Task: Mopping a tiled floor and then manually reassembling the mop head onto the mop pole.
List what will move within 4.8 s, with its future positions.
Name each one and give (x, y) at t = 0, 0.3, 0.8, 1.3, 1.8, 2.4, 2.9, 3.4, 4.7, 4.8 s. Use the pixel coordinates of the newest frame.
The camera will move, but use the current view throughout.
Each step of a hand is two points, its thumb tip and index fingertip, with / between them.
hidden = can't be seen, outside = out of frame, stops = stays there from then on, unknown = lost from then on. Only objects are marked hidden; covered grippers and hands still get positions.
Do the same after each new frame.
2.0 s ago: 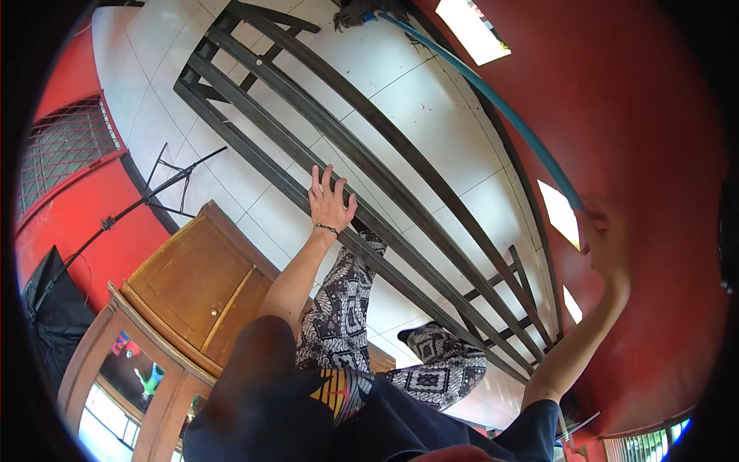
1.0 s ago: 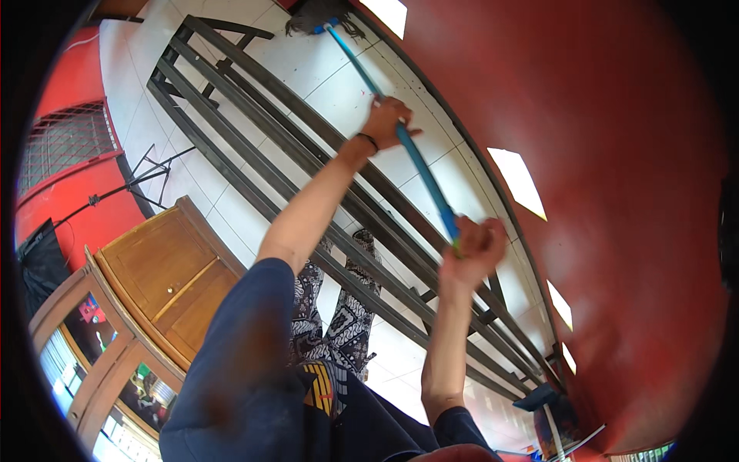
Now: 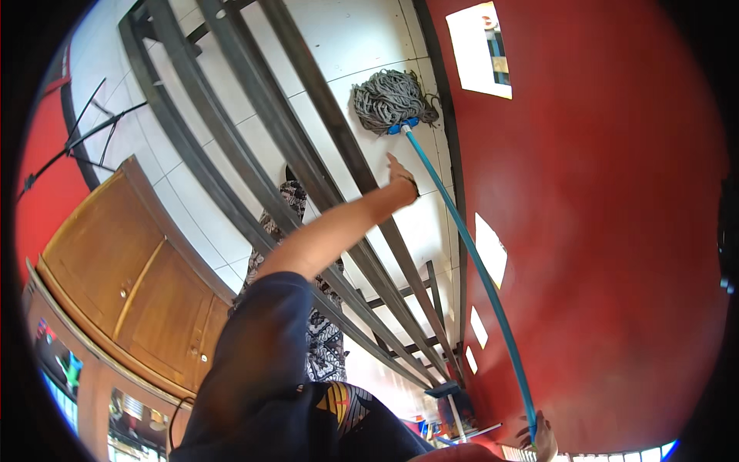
grey string mop with blue pole: (394, 109) (395, 100) (402, 98) (398, 103) (392, 107) (377, 119) (374, 125) (375, 120) stops
left hand: (413, 196)/(416, 183) (363, 64)/(370, 47) (348, 70)/(367, 44) (350, 78)/(370, 53) (404, 88)/(411, 86) (402, 97)/(406, 96) (395, 104)/(400, 103) (396, 101)/(400, 102) (407, 92)/(411, 90) (405, 95)/(410, 94)
right hand: (535, 413)/(525, 417) (460, 256)/(458, 257) (415, 177)/(415, 179) (407, 181)/(412, 176) (421, 110)/(432, 107) (419, 106)/(422, 102) (410, 109)/(413, 104) (402, 113)/(404, 109) (418, 102)/(419, 97) (415, 103)/(415, 99)

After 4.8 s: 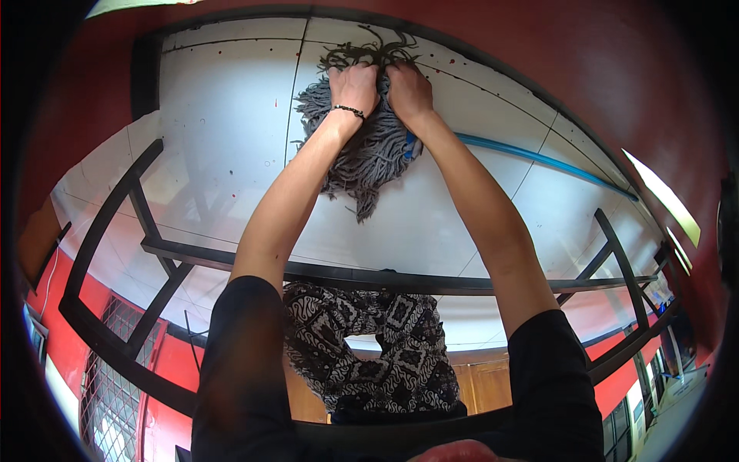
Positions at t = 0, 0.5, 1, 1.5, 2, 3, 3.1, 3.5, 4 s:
grey string mop with blue pole: (376, 141) (380, 143) (373, 160) (384, 168) (389, 164) (396, 154) (396, 137) (394, 144) (395, 144)
left hand: (370, 79)/(374, 69) (372, 86)/(376, 73) (365, 113)/(370, 101) (387, 108)/(392, 97) (396, 106)/(402, 94) (404, 94)/(407, 84) (408, 73)/(405, 69) (403, 81)/(402, 74) (402, 76)/(403, 72)
right hand: (393, 72)/(387, 66) (397, 80)/(393, 71) (391, 104)/(386, 99) (410, 108)/(406, 98) (418, 104)/(415, 97) (427, 94)/(423, 86) (428, 77)/(424, 69) stops

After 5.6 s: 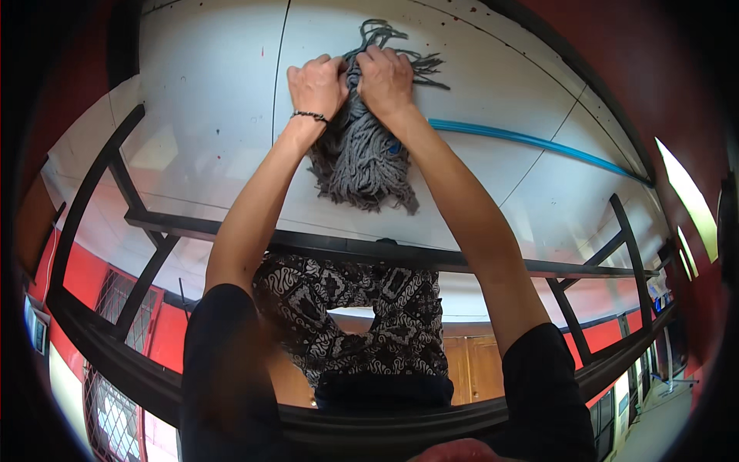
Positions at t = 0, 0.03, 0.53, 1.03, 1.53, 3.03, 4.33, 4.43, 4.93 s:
grey string mop with blue pole: (365, 136) (362, 136) (358, 141) (351, 128) (356, 157) (376, 155) (364, 126) (373, 139) (365, 110)
left hand: (343, 79)/(346, 76) (340, 76)/(343, 73) (347, 70)/(349, 66) (340, 49)/(340, 46) (350, 96)/(355, 91) (371, 114)/(378, 106) (365, 55)/(366, 49) (368, 87)/(373, 82) (360, 20)/(360, 15)
right hand: (371, 78)/(368, 73) (368, 75)/(365, 70) (375, 71)/(371, 66) (368, 47)/(367, 43) (379, 91)/(374, 83) (399, 110)/(394, 106) (392, 57)/(389, 48) (395, 88)/(390, 82) (393, 16)/(389, 12)

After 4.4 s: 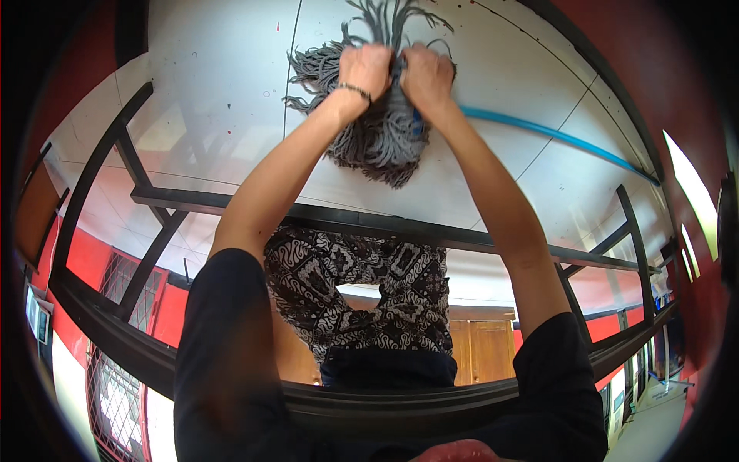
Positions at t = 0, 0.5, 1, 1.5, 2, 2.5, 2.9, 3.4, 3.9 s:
grey string mop with blue pole: (386, 115) (379, 86) (399, 163) (415, 106) (414, 99) (424, 94) (418, 125) (428, 78) (438, 84)
left hand: (382, 65)/(387, 60) outside (398, 135)/(404, 130) (426, 28)/(426, 23) (431, 11)/(428, 9) (434, 6)/(432, 5) (418, 82)/(423, 70) outside outside
right hand: (409, 66)/(404, 61) outside (423, 134)/(419, 128) (455, 31)/(451, 24) (460, 12)/(455, 5) (464, 18)/(462, 10) (445, 77)/(439, 71) outside (483, 4)/(485, 7)

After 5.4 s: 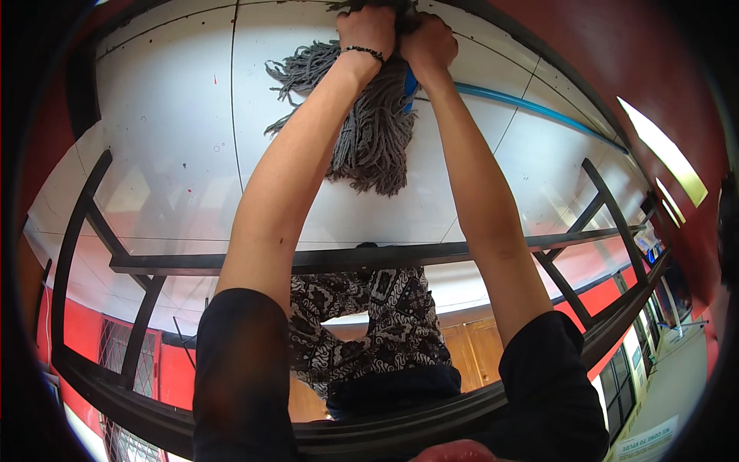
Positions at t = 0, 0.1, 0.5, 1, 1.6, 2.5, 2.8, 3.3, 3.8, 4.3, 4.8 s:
grey string mop with blue pole: (379, 106) (381, 105) (394, 102) (379, 99) (376, 92) (366, 114) (382, 105) (381, 95) stops
left hand: (380, 20)/(380, 18) (382, 11)/(380, 10) outside (395, 8)/(392, 9) (382, 20)/(389, 11) (345, 61)/(356, 38) (396, 28)/(405, 18) (390, 3)/outside (383, 7)/(387, 4) (394, 2)/(392, 3) (388, 23)/(398, 16)
right hand: (406, 22)/(412, 20) (406, 16)/(414, 13) outside/(431, 7) (418, 6)/(427, 10) (406, 12)/(414, 11) (365, 52)/(364, 41) (422, 18)/(426, 20) outside/(424, 1) outside/(413, 3) outside/(422, 5) (407, 19)/(413, 22)

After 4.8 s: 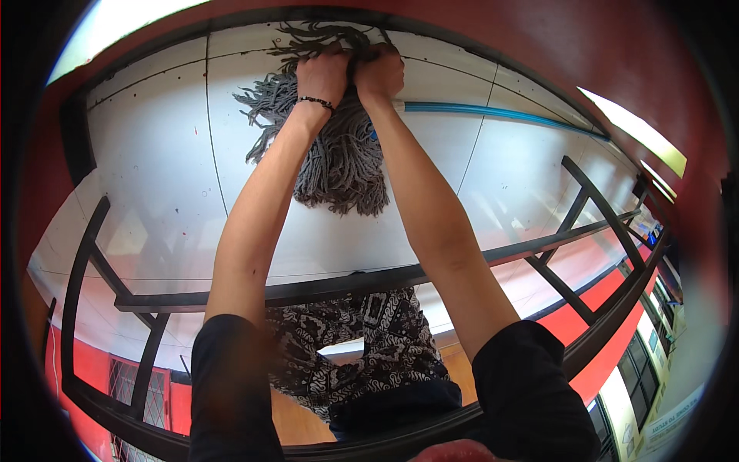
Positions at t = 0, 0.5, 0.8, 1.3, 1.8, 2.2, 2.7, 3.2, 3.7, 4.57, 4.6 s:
grey string mop with blue pole: (348, 129) (343, 131) (336, 141) (350, 137) (352, 137) (353, 138) (352, 141) (355, 135) (355, 140) (358, 190) (358, 191)
left hand: (345, 59)/(354, 50) (341, 65)/(342, 54) (321, 86)/(331, 72) (343, 75)/(345, 65) (341, 79)/(344, 69) (345, 77)/(345, 71) (345, 78)/(346, 71) (345, 77)/(346, 71) (345, 80)/(346, 73) (352, 166)/(351, 167) (353, 166)/(351, 167)
right hand: (362, 52)/(369, 53) (356, 60)/(362, 58) (346, 87)/(342, 76) (365, 69)/(365, 41) (362, 58)/(365, 40) (368, 43)/(366, 39) (371, 42)/(369, 39) (371, 44)/(367, 45) (364, 50)/(362, 50) stops

